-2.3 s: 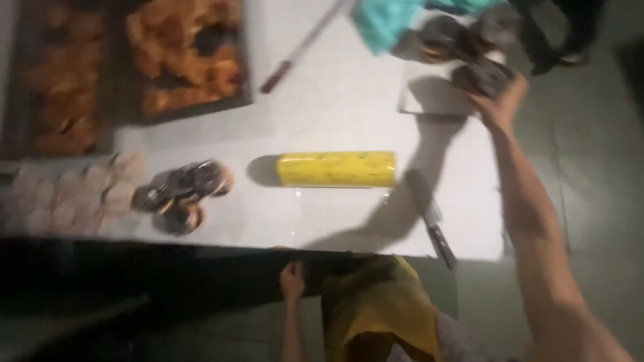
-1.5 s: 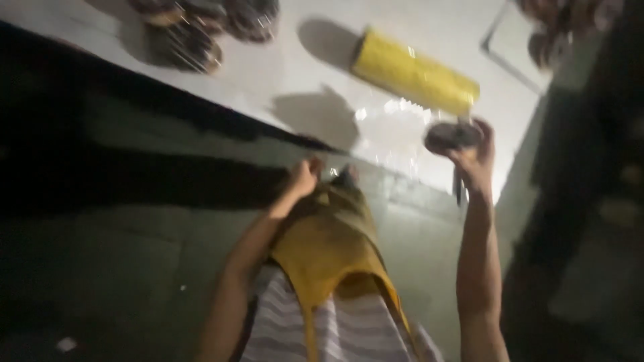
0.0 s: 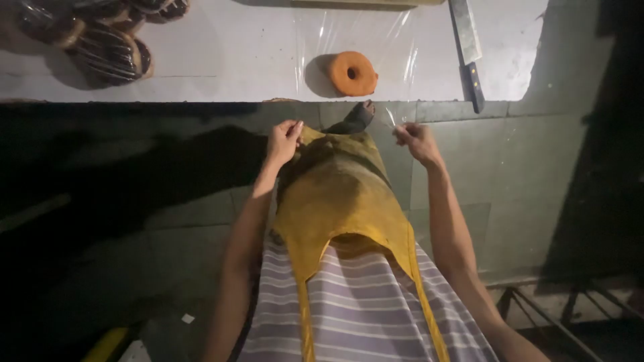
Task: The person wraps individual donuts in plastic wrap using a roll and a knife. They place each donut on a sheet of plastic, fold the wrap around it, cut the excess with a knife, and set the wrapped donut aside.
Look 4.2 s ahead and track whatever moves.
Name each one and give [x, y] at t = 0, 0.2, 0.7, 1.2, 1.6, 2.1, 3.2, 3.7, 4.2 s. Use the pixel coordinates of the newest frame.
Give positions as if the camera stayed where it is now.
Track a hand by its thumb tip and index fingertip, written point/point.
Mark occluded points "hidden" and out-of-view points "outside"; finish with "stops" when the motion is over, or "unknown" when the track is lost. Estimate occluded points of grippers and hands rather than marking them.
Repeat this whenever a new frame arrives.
broad kitchen knife with dark handle: [468, 52] [468, 52] [468, 52] [468, 52] [468, 52] [468, 52] [468, 52] [480, 48] [327, 33]
left hand: [302, 124]/[303, 131] [299, 122]/[301, 132] [294, 129]/[296, 132] [296, 131]/[298, 143] [292, 125]/[292, 135] [330, 78]/[326, 61] [299, 63]/[299, 46] [286, 71]/[286, 32] [271, 58]/[278, 46]
right hand: [398, 127]/[397, 136] [390, 95]/[393, 111] [348, 49]/[347, 46] [348, 57]/[344, 41] [307, 135]/[307, 107] [351, 62]/[351, 61] [375, 91]/[392, 49] [472, 78]/[474, 80] [329, 46]/[322, 42]

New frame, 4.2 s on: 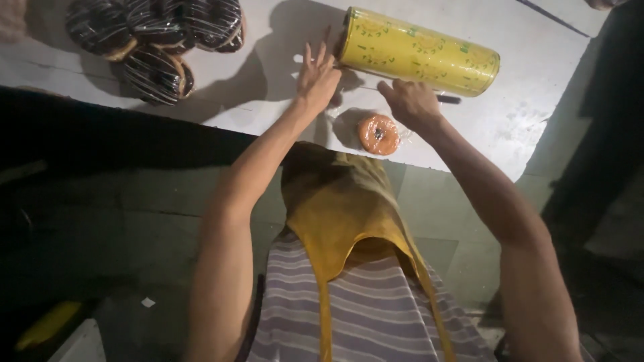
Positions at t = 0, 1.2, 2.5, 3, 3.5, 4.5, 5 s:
chocolate-glazed donut with white stripes: [378, 134] [383, 131] [375, 124] [307, 141] [260, 151] [222, 97] [244, 73]
broad kitchen knife with dark handle: [397, 86] [484, 142] stops
left hand: [325, 87]/[334, 77] [371, 163]/[399, 130] [368, 141]/[378, 116] [317, 148]/[312, 132] [233, 143]/[252, 117] [210, 87]/[214, 79] [267, 107]/[225, 82]
right hand: [392, 95]/[386, 89] [429, 145]/[422, 151] [384, 152]/[390, 133] [318, 163]/[319, 123] [254, 175]/[246, 137] [301, 170]/[307, 137] [406, 141]/[428, 126]

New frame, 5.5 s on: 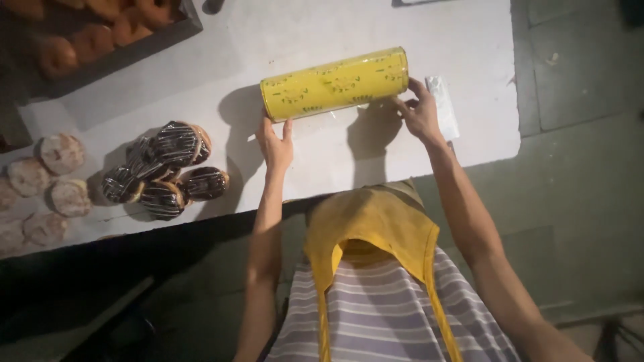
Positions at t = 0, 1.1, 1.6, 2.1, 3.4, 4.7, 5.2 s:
chocolate-glazed donut with white stripes: hidden outside hidden hidden outside [348, 146] [341, 150]
yellow roll of plastic wrap: [335, 83] [329, 101] stops
left hand: [290, 122]/[267, 108] [226, 86]/[239, 91] [307, 180]/[310, 182] [326, 199]/[325, 199] [312, 210]/[308, 211] [317, 196]/[320, 202] [315, 200]/[318, 204]
right hand: [394, 100]/[405, 79] [404, 69]/[404, 90] [425, 167]/[429, 182] [409, 185]/[413, 193] outside [340, 174]/[336, 135] [382, 163]/[383, 161]

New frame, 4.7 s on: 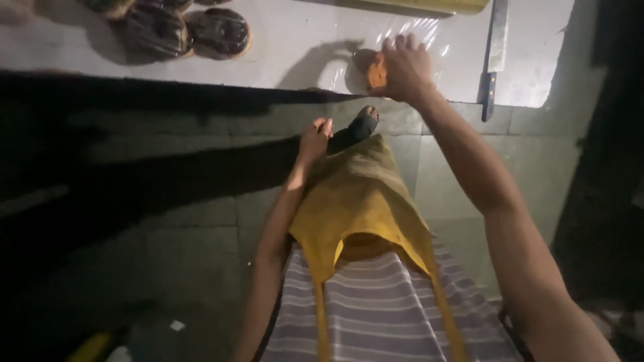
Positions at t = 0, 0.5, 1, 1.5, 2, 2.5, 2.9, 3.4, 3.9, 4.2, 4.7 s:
left hand: [330, 121]/[329, 130] [326, 124]/[326, 131] [317, 121]/[317, 128] [316, 122]/[314, 128] [317, 122]/[318, 133] [314, 124]/[315, 131] [316, 125]/[317, 128] [315, 125]/[317, 131] [311, 124]/[310, 134] [314, 117]/[308, 121] [348, 64]/[343, 59]
right hand: [372, 99]/[383, 49] [408, 105]/[408, 104] [410, 96]/[415, 113] [392, 49]/[383, 50] [438, 143]/[442, 130] [374, 47]/[380, 43] [368, 49]/[372, 44] [363, 71]/[364, 54] [364, 103]/[363, 83] [322, 124]/[321, 109] [368, 57]/[369, 56]

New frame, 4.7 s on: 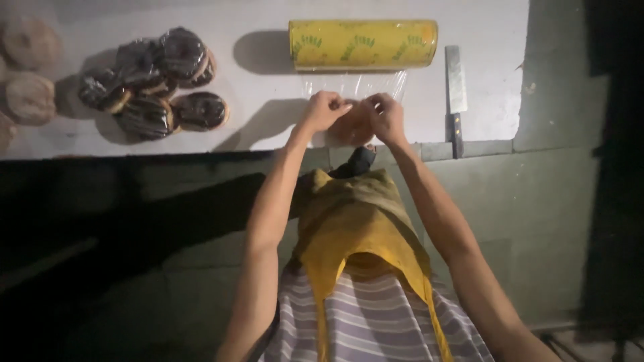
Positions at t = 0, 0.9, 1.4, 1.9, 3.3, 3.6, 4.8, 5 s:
chocolate-glazed donut with white stripes: [353, 124] [362, 132] [364, 141] [364, 141] [370, 124] [373, 126] [326, 128] [313, 127]
broad kitchen knife with dark handle: [456, 100] [456, 100] [486, 109] [364, 96] [485, 100] stops
left hand: [349, 108]/[344, 104] [331, 114]/[329, 107] [316, 119]/[314, 86] [309, 105]/[317, 96] [373, 161]/[393, 114] [368, 138]/[393, 116] [346, 132]/[337, 110] [328, 133]/[320, 118]
right hand: [366, 101]/[368, 101] [354, 156]/[366, 106] [484, 134]/[488, 120] [371, 109]/[363, 104] [418, 113]/[416, 125] [413, 119]/[413, 123] [335, 152]/[348, 116] [323, 156]/[326, 113]

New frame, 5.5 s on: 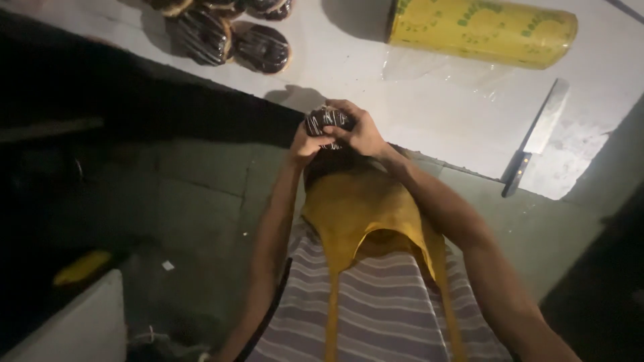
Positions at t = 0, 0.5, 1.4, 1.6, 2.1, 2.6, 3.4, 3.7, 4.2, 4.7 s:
chocolate-glazed donut with white stripes: [328, 124] [293, 101] [244, 54] [237, 46] [261, 54] stops
yellow roll of plastic wrap: [482, 31] [482, 31] [482, 31] [482, 31] [482, 31] [485, 43] [497, 32] outside hidden hidden
left hand: [331, 138]/[332, 113] [272, 96]/[298, 77] [250, 56]/[247, 45] [252, 56]/[224, 21] [379, 78]/[363, 33] [411, 59]/[382, 32] outside/[423, 13] outside [358, 118]/[359, 128] [365, 142]/[365, 148]
right hand: [328, 131]/[328, 103] [289, 122]/[297, 71] [342, 141]/[347, 128] [353, 143]/[360, 132] [488, 113]/[514, 103] [527, 84]/[543, 69] [564, 56]/[546, 67] [638, 68]/[604, 77] [480, 164]/[469, 167] [449, 171]/[445, 176]

